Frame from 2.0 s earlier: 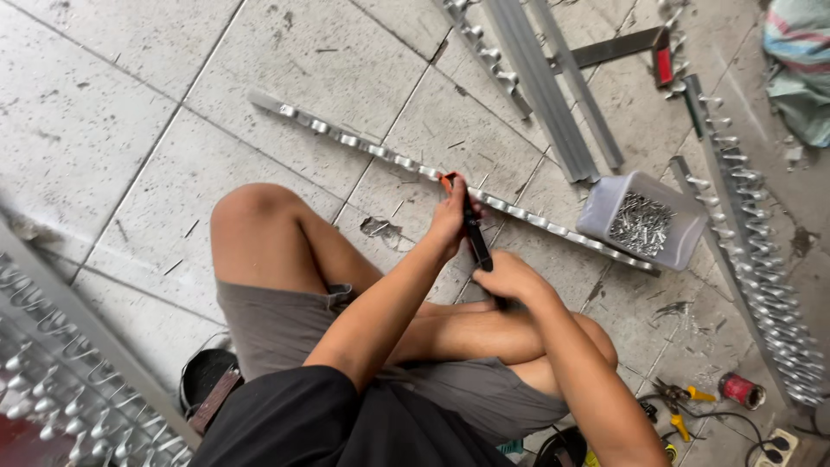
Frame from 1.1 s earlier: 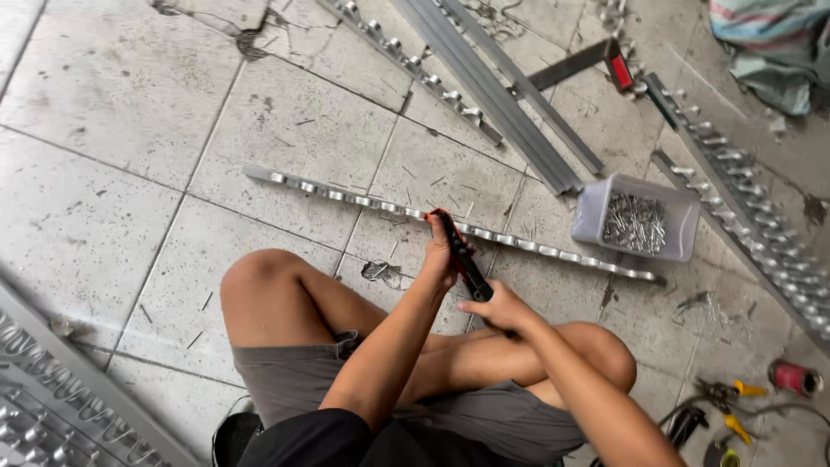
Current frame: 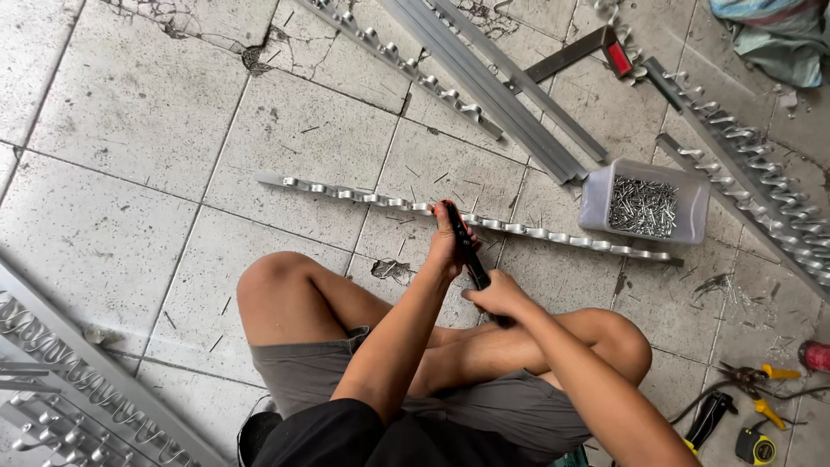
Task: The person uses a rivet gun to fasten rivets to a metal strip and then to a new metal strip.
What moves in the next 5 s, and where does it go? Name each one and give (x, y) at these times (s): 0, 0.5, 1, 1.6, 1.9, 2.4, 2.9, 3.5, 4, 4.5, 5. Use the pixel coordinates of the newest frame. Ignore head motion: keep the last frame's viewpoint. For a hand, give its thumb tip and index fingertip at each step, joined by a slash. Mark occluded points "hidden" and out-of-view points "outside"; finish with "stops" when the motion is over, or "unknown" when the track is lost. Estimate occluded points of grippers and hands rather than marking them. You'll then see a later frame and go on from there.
orange and black rivet gun: (467, 252) (472, 246) (492, 225) (417, 294) (438, 291) (463, 287) (461, 254) (499, 285) (507, 299) (499, 295) (535, 220)
metal strip with wavy hooks: (469, 219) (469, 219) (469, 219) (487, 241) (521, 246) (544, 239) (524, 232) stops
small silver rivet: hidden hidden hidden hidden hidden hidden hidden (605, 187) (528, 285) (519, 280) (460, 180)
left hand: (441, 201)/(467, 224) (446, 198)/(470, 224) (504, 208)/(492, 210) (414, 244)/(420, 250) (431, 252)/(434, 255) (472, 263)/(462, 265) (487, 256)/(465, 243) (518, 295)/(502, 280) (499, 319)/(505, 294) (494, 316)/(499, 288) (557, 190)/(532, 209)
right hand: (463, 296)/(475, 301) (466, 294)/(484, 297) (505, 287)/(521, 296) (492, 256)/(482, 227) (522, 244)/(517, 239) (558, 239)/(550, 236) (598, 200)/(599, 191) (611, 183)/(611, 183) (530, 275)/(527, 272) (516, 273)/(513, 270) (570, 294)/(527, 252)

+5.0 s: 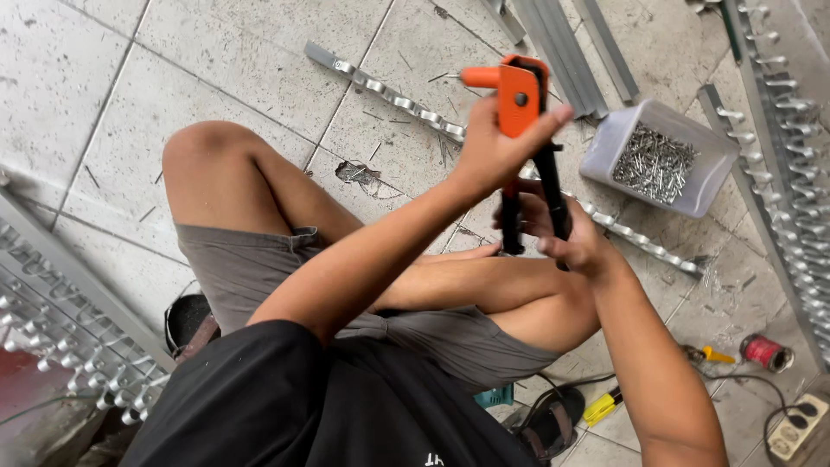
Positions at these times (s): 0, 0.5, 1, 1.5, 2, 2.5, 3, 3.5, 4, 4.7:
orange and black rivet gun: (528, 149) (519, 176) (520, 175) (517, 173) (519, 186) (515, 178) (518, 174) (524, 179) (527, 173) (442, 213)
metal strip with wavy hooks: (482, 143) (485, 150) (490, 152) (486, 150) (511, 155) stops
left hand: (566, 113)/(529, 134) (461, 136)/(457, 125) (460, 131)/(459, 130) (452, 131)/(469, 111) (485, 119)/(510, 150) (477, 126)/(510, 153) (481, 122)/(513, 150) (480, 122)/(514, 151) (508, 121)/(522, 147) (461, 193)/(448, 144)
right hand: (542, 245)/(510, 188) (533, 203)/(537, 219) (539, 202)/(536, 209) (528, 200)/(542, 211) (539, 236)/(540, 199) (523, 221)/(530, 215) (527, 214)/(540, 213) (520, 220)/(539, 215) (534, 205)/(539, 215) (642, 161)/(647, 148)

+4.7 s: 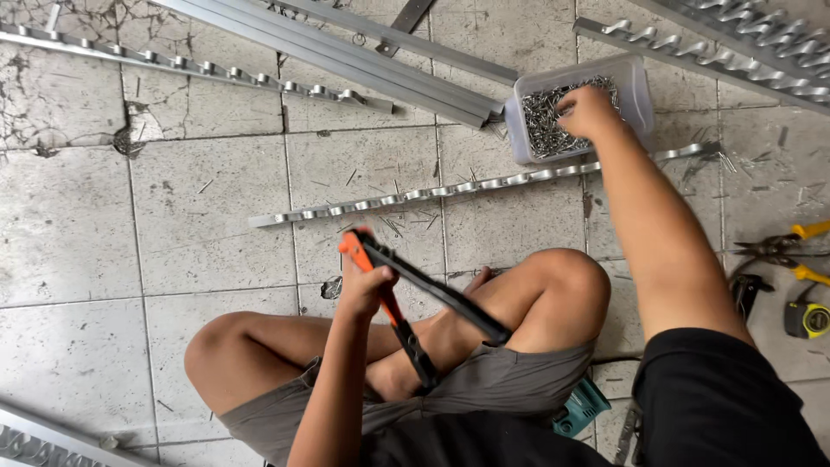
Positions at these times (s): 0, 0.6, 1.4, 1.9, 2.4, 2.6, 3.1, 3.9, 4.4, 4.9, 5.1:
orange and black rivet gun: (396, 292) (370, 311) (423, 301) (431, 301) (403, 297) (301, 273) (437, 206) (433, 217) (420, 220) (434, 226) (434, 225)
metal strip with wavy hooks: (486, 184) (486, 184) (486, 184) (486, 184) (486, 184) (486, 184) (486, 184) (442, 185) stops
small silver rivet: hidden (553, 117) (364, 326) (366, 326) (345, 294) hidden hidden hidden hidden hidden hidden
left hand: (395, 270)/(370, 236) (365, 292)/(336, 269) (430, 319)/(417, 290) (432, 324)/(426, 285) (414, 306)/(391, 291) (330, 249)/(294, 246) (380, 218)/(353, 187) (383, 203)/(376, 205) (381, 216)/(340, 186) (388, 190)/(422, 199) (383, 191)/(422, 199)
right hand: (558, 124)/(555, 110) (549, 119)/(554, 117) (366, 309)/(363, 299) (353, 314)/(349, 305) (354, 302)/(338, 291) (406, 308)/(372, 230) (461, 214)/(462, 213) (452, 224)/(459, 239) (423, 249)/(456, 248) (455, 253)/(479, 243) (446, 263)/(467, 253)

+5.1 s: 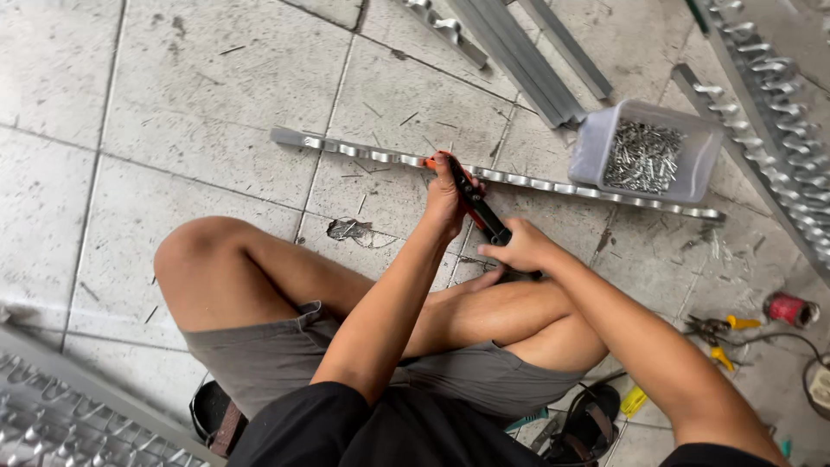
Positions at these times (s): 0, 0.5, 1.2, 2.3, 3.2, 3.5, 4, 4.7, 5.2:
orange and black rivet gun: (477, 208) (474, 201) (472, 204) (388, 241) (466, 263) (458, 261) (437, 236) (450, 203) (444, 203)
metal strip with wavy hooks: (495, 175) (495, 175) (495, 175) (495, 175) (495, 175) (495, 175) (495, 175) (472, 171) (480, 168)
small silver rivet: hidden hidden hidden hidden (476, 254) (459, 246) (393, 167) hidden hidden
left hand: (440, 150)/(471, 174) (427, 148)/(467, 171) (426, 148)/(465, 170) (405, 240)/(390, 213) (459, 291)/(468, 254) (452, 289)/(461, 251) (479, 277)/(473, 215) (400, 155)/(392, 147) (404, 153)/(389, 152)
right hand: (479, 251)/(498, 247) (472, 240)/(491, 237) (479, 250)/(497, 240) (492, 118)/(494, 114) (485, 254)/(479, 249) (468, 245)/(460, 239) (491, 262)/(469, 181) (467, 231)/(458, 252) (454, 230)/(456, 256)

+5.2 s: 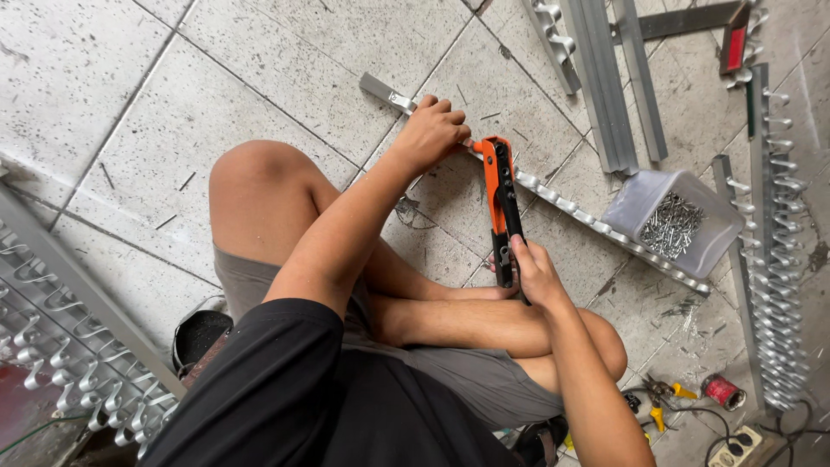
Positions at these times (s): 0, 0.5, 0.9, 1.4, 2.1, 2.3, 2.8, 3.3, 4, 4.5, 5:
orange and black rivet gun: (503, 205) (507, 206) (498, 206) (485, 211) (480, 216) (484, 225) (475, 211) (448, 254) (452, 284) (503, 306) (499, 304)
metal strip with wavy hooks: (529, 183) (556, 203) (546, 214) stops
small silver rivet: hidden hidden hidden hidden hidden hidden hidden hidden hidden (628, 359) (572, 344)
left hand: (469, 144)/(456, 139) (459, 153)/(468, 140) (500, 158)/(475, 185) (480, 154)/(506, 183) (475, 156)/(490, 183) (477, 160)/(489, 186) (476, 155)/(487, 188) (463, 241)/(451, 176) (465, 281)/(449, 218) (499, 321)/(505, 289) (496, 314)/(497, 291)
right hand: (507, 233)/(493, 258) (520, 225)/(514, 257) (481, 247)/(493, 255) (465, 255)/(471, 248) (465, 261)/(477, 262) (471, 285)/(484, 270) (459, 258)/(473, 270) (625, 248)/(613, 253) (692, 205)/(693, 206) (641, 341)/(629, 332) (587, 326)/(576, 321)

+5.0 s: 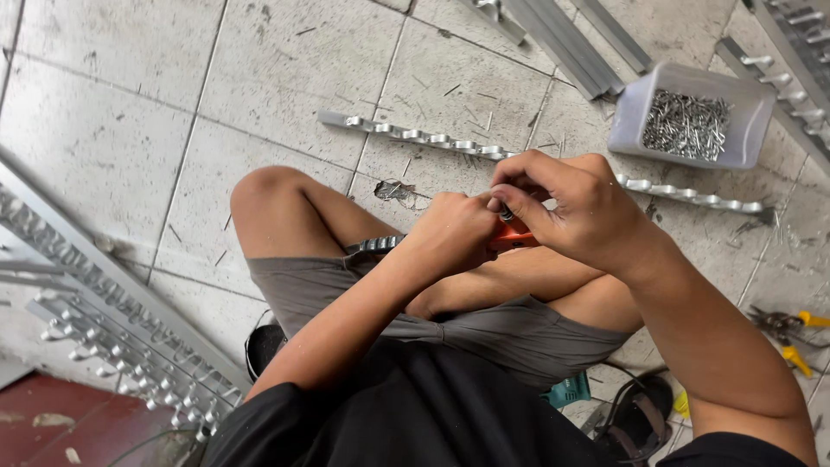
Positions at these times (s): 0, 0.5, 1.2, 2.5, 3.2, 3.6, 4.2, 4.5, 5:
orange and black rivet gun: (490, 236) (457, 182) (466, 172) (490, 171) (485, 175) (484, 180) (483, 175) (479, 172) (488, 160)
metal strip with wavy hooks: (532, 160) (532, 160) (537, 163) (554, 162) stops
left hand: (490, 246)/(484, 224) (499, 194)/(456, 192) (422, 145)/(424, 136) (467, 131)/(475, 162) (451, 130)/(481, 152) (448, 131)/(480, 156) (443, 129)/(477, 150) (442, 126)/(478, 148) (505, 162)/(497, 129)
right hand: (507, 185)/(498, 185) (513, 230)/(495, 139) (470, 191)/(476, 212) (495, 205)/(515, 209) (493, 217)/(507, 210) (496, 227)/(512, 225) (487, 222)/(506, 217) (488, 219)/(502, 218) (565, 195)/(544, 206)

